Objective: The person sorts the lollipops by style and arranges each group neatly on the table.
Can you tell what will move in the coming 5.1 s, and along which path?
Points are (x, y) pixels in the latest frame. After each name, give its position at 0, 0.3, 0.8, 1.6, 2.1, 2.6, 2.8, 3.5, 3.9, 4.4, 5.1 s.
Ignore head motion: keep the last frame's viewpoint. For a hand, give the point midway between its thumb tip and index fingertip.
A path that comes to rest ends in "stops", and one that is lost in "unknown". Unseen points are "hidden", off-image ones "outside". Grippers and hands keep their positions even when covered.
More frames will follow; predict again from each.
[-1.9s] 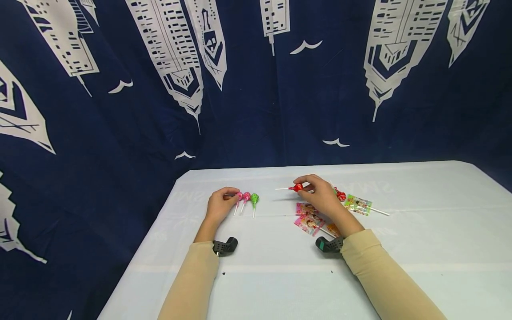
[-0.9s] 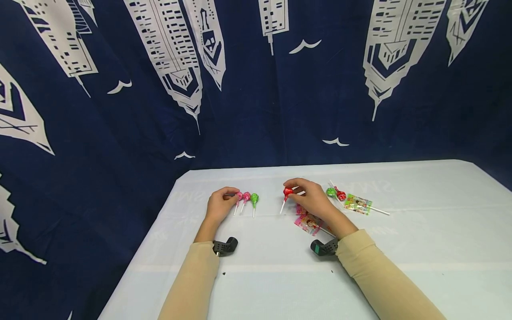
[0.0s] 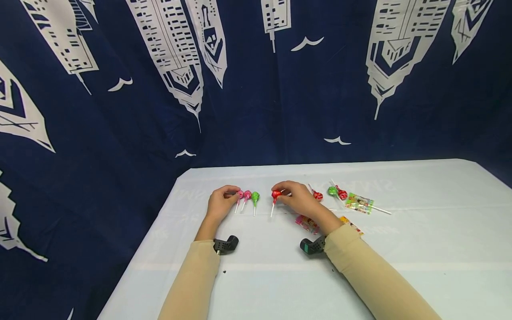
red round lollipop: (276, 195) (273, 196) (268, 197) (264, 198) stops
right hand: (281, 195) (278, 196) (273, 197) (268, 196) (268, 196) (268, 194) (268, 192) (271, 191) (277, 192) (289, 188) (307, 189)

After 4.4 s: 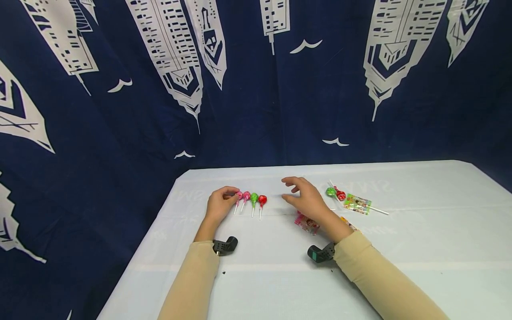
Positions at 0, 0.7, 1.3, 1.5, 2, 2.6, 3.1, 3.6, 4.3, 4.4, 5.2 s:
right hand: (288, 189) (306, 190) (315, 194) (318, 196) (322, 198) (322, 200) (322, 200) (322, 200) (321, 197) (321, 197) (321, 191)

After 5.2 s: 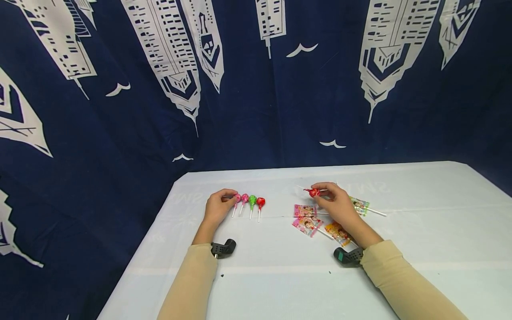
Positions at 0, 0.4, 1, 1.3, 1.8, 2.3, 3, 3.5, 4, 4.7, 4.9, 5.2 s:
red round lollipop: (314, 192) (311, 191) (309, 190) (308, 191) (306, 192) (302, 193) (292, 194) (279, 195) (272, 194) (274, 199) stops
right hand: (318, 193) (314, 191) (313, 187) (312, 189) (308, 191) (306, 193) (296, 193) (283, 194) (276, 193) (278, 198) stops

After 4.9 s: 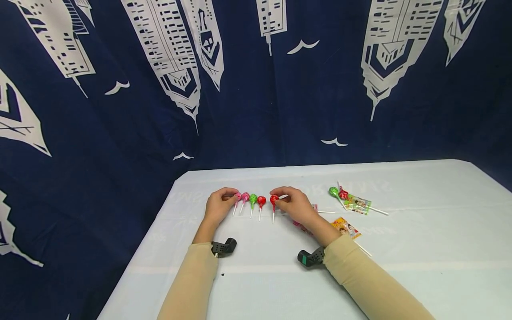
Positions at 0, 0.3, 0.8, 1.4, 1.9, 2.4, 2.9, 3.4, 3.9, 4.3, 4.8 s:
right hand: (278, 198) (279, 198) (279, 199) (280, 199) (276, 200) (274, 199) (276, 197) (276, 195) (282, 185) (292, 178) (307, 173)

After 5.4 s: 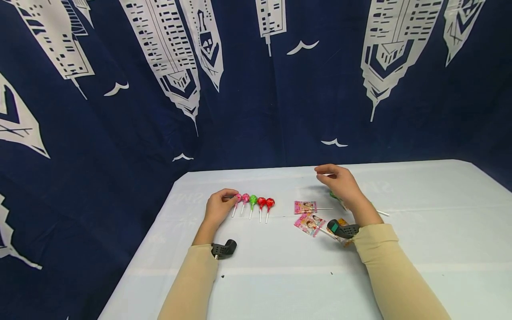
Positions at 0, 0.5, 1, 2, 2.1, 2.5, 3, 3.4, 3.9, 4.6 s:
green round lollipop: (333, 194) (333, 194) (333, 194) (333, 192) (333, 192) (333, 192) (333, 191) (334, 190) (334, 186) (327, 180)
right hand: (322, 173) (332, 172) (339, 179) (340, 189) (339, 189) (338, 191) (339, 191) (338, 191) (338, 185) (329, 179)

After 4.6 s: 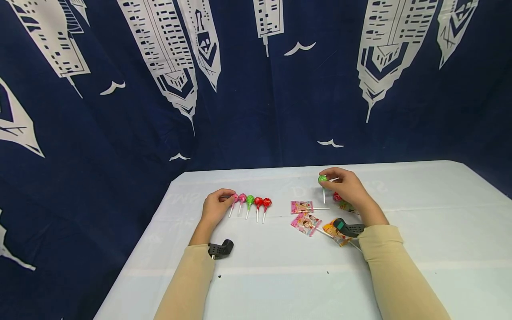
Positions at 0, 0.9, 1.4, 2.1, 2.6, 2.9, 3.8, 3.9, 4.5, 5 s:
green round lollipop: (323, 180) (306, 187) (296, 194) (287, 201) (282, 203) (280, 203) (279, 203) stops
right hand: (326, 179) (310, 185) (300, 193) (291, 200) (286, 202) (284, 202) (283, 203) stops

